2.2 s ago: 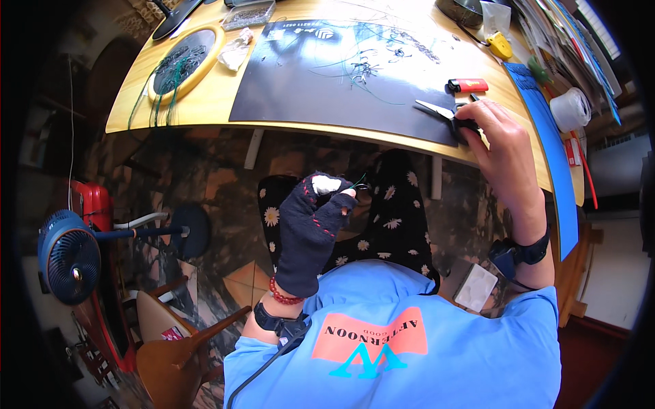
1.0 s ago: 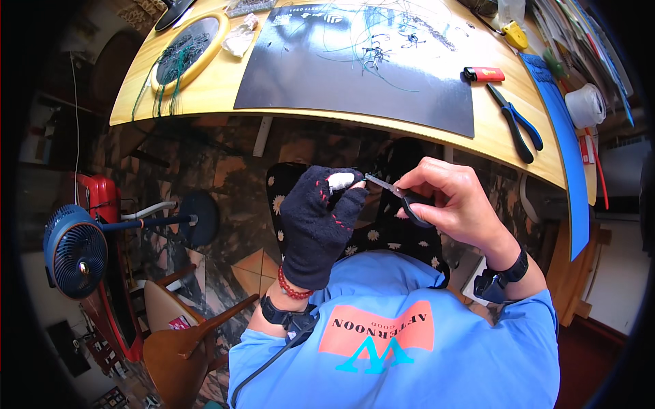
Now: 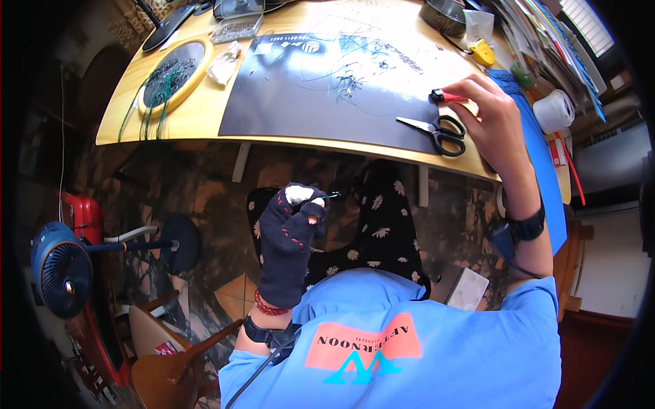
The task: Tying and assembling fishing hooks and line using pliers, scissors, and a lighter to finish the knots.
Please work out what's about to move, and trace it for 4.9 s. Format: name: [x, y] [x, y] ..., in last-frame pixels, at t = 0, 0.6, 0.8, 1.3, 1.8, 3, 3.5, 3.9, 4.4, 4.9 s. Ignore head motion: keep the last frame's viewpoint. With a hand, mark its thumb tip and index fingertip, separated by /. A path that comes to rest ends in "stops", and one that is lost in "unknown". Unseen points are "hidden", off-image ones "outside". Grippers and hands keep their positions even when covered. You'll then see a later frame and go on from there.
red lighter: [449, 97] [394, 170] [377, 195] [366, 195] [363, 199] [450, 98] stops
green fishing line with hook: [332, 195] [348, 201] [351, 203] [348, 203] [349, 203] [349, 196] [338, 90] [335, 58] [339, 67] [342, 90]
left hand: [319, 204]/[318, 202] [330, 207]/[331, 207] [336, 206]/[340, 206] [330, 205]/[337, 210] [335, 207]/[338, 206] [333, 199]/[334, 211] [292, 179]/[289, 184] [294, 144]/[294, 142] [307, 150]/[303, 145] [318, 183]/[318, 178]
right hand: [450, 107]/[450, 95] [399, 168]/[389, 168] [369, 171]/[372, 202] [360, 177]/[351, 197] [357, 182]/[361, 207] [364, 197]/[367, 191] outside outside outside outside

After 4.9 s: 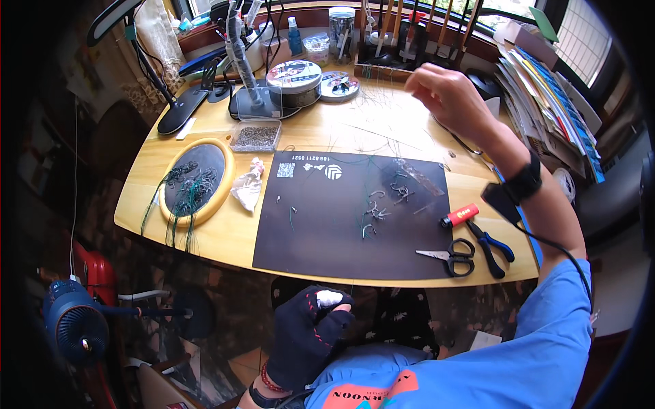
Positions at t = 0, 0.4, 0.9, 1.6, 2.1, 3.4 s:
black-handled scissors: [449, 257] [449, 254] [441, 271] [405, 300] [397, 296] [447, 257]
green fishing line with hook: [362, 220] [357, 269] [365, 297] [366, 300] [364, 303] [269, 366]
left hand: [345, 310]/[344, 303] [345, 326]/[347, 323] [357, 336]/[359, 331] [361, 335]/[360, 328] [358, 335]/[360, 329] [178, 350]/[187, 350]
right hand: [419, 91]/[415, 90] [462, 255]/[461, 248] [451, 279]/[443, 260] [400, 312]/[410, 299] [397, 303]/[401, 294] [365, 368]/[355, 366]

